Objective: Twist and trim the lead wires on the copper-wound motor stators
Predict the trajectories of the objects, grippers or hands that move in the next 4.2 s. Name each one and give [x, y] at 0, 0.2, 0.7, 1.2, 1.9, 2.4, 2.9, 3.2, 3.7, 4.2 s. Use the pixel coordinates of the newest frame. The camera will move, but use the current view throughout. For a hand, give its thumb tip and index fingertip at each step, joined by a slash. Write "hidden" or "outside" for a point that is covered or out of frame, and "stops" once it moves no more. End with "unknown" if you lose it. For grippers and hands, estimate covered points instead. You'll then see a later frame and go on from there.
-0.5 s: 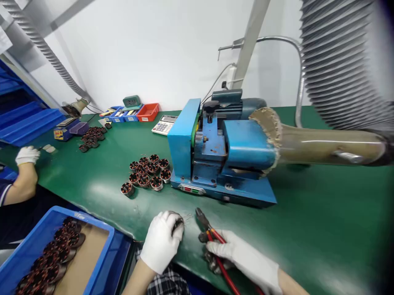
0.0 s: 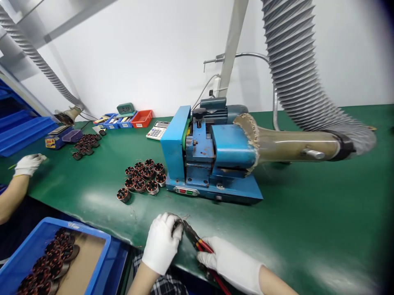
red-handled cutting pliers: [202, 245] [201, 244] [199, 241] [200, 241] [199, 239] [199, 239] [199, 239] [209, 232] [218, 232] [213, 254]
copper-wound motor stator: [176, 226] [177, 225] [177, 225] [177, 225] [177, 225] [178, 226] [177, 224] [164, 223] [178, 227] [185, 231]
left hand: [178, 224]/[180, 225] [178, 225]/[180, 225] [179, 225]/[181, 225] [179, 225]/[181, 224] [179, 225]/[181, 224] [179, 225]/[181, 225] [180, 225]/[182, 225] [167, 226]/[155, 205] [179, 239]/[190, 223] [182, 231]/[188, 233]
right hand: [201, 257]/[207, 263] [201, 255]/[204, 260] [194, 247]/[199, 256] [194, 247]/[198, 255] [194, 246]/[202, 255] [195, 247]/[202, 256] [195, 244]/[200, 254] [200, 237]/[200, 238] [208, 235]/[204, 233] [209, 268]/[211, 274]

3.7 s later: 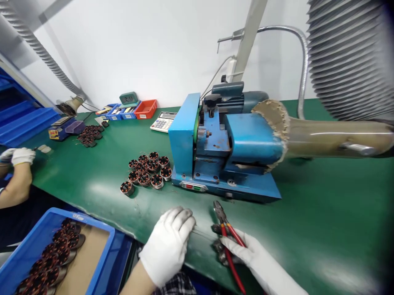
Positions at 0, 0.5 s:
red-handled cutting pliers: [227, 232] [221, 254]
left hand: [185, 237]/[197, 221] [188, 229]/[194, 231]
right hand: [216, 235]/[211, 231] [218, 270]/[219, 275]

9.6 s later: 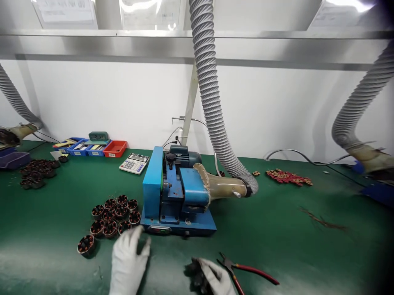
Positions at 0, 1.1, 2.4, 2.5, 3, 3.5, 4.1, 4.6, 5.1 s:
copper-wound motor stator: [125, 228] [178, 267] [175, 272] [176, 273] [172, 274] [170, 276] [169, 275] [164, 276] [166, 277]
left hand: [145, 239]/[140, 228] [178, 282]/[172, 246] [177, 290]/[163, 248] [177, 285]/[162, 245] [173, 285]/[162, 247] [174, 286]/[169, 253] [174, 291]/[167, 254] [170, 286]/[162, 253] outside/[199, 259]
right hand: [198, 260]/[190, 261] [174, 260]/[173, 255] [179, 254]/[176, 256] [174, 262]/[178, 265] [206, 233]/[203, 232] [206, 223]/[202, 221] [190, 265]/[187, 270] [185, 260]/[177, 260] [182, 280]/[173, 274]

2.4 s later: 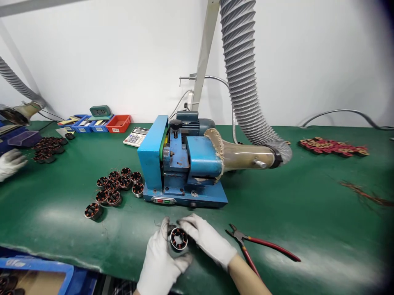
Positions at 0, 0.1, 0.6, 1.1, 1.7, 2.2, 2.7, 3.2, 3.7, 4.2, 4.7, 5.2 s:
copper-wound motor stator: [179, 238] [180, 239] [176, 239] [173, 241] [174, 240] [169, 240] [170, 242] [171, 243] [178, 241] [179, 242] [170, 240] [172, 246]
left hand: [180, 254]/[166, 217] [180, 250]/[165, 214] [176, 250]/[164, 217] [176, 251]/[172, 222] [177, 255]/[170, 222] [173, 251]/[165, 222] outside/[202, 234] [174, 257]/[177, 215] [177, 245]/[184, 237] [177, 244]/[184, 247] [174, 254]/[175, 226] [178, 254]/[179, 234]
right hand: [181, 225]/[179, 226] [176, 232]/[181, 234] [214, 206]/[210, 205] [214, 196]/[209, 193] [194, 234]/[191, 238] [189, 229]/[180, 229] [184, 247]/[176, 241] [179, 251]/[170, 221] [180, 238]/[186, 248] [207, 227]/[205, 215] [184, 238]/[179, 235] [189, 239]/[189, 244]

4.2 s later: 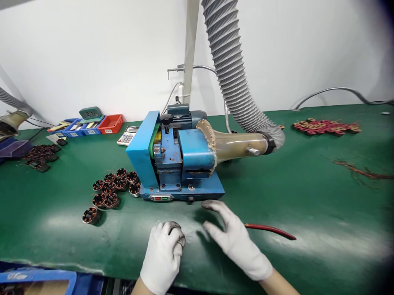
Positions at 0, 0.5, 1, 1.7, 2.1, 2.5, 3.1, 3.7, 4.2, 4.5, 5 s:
copper-wound motor stator: [179, 238] [170, 237] [171, 245] [176, 245] [172, 240] [173, 240] [161, 241] [170, 239] stops
left hand: [176, 241]/[184, 242] [175, 250]/[174, 223] [177, 251]/[176, 232] unknown
right hand: [205, 220]/[202, 209] [184, 234]/[179, 231] [187, 235]/[187, 240] [189, 234]/[184, 235] [187, 234]/[186, 242] [186, 231]/[180, 236] [202, 222]/[197, 228] [167, 252]/[167, 233] [183, 221]/[178, 214] [176, 254]/[170, 237] [181, 215]/[176, 217]

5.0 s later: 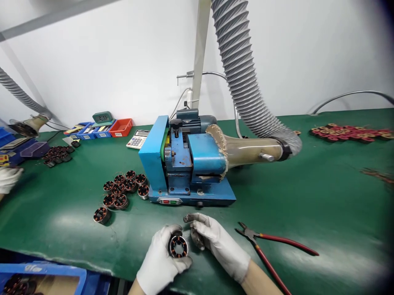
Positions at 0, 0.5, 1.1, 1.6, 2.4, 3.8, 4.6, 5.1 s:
left hand: [182, 259]/[180, 232] [185, 258]/[181, 249] [185, 262]/[178, 227] [186, 272]/[182, 236] [179, 252]/[178, 235] [174, 258]/[177, 230] [179, 256]/[178, 235] [178, 261]/[177, 235]
right hand: [191, 219]/[186, 221] [186, 233]/[187, 233] [196, 241]/[188, 224] [200, 253]/[194, 257] [201, 240]/[198, 249] [205, 240]/[204, 243] [189, 253]/[186, 257] [193, 242]/[184, 228]

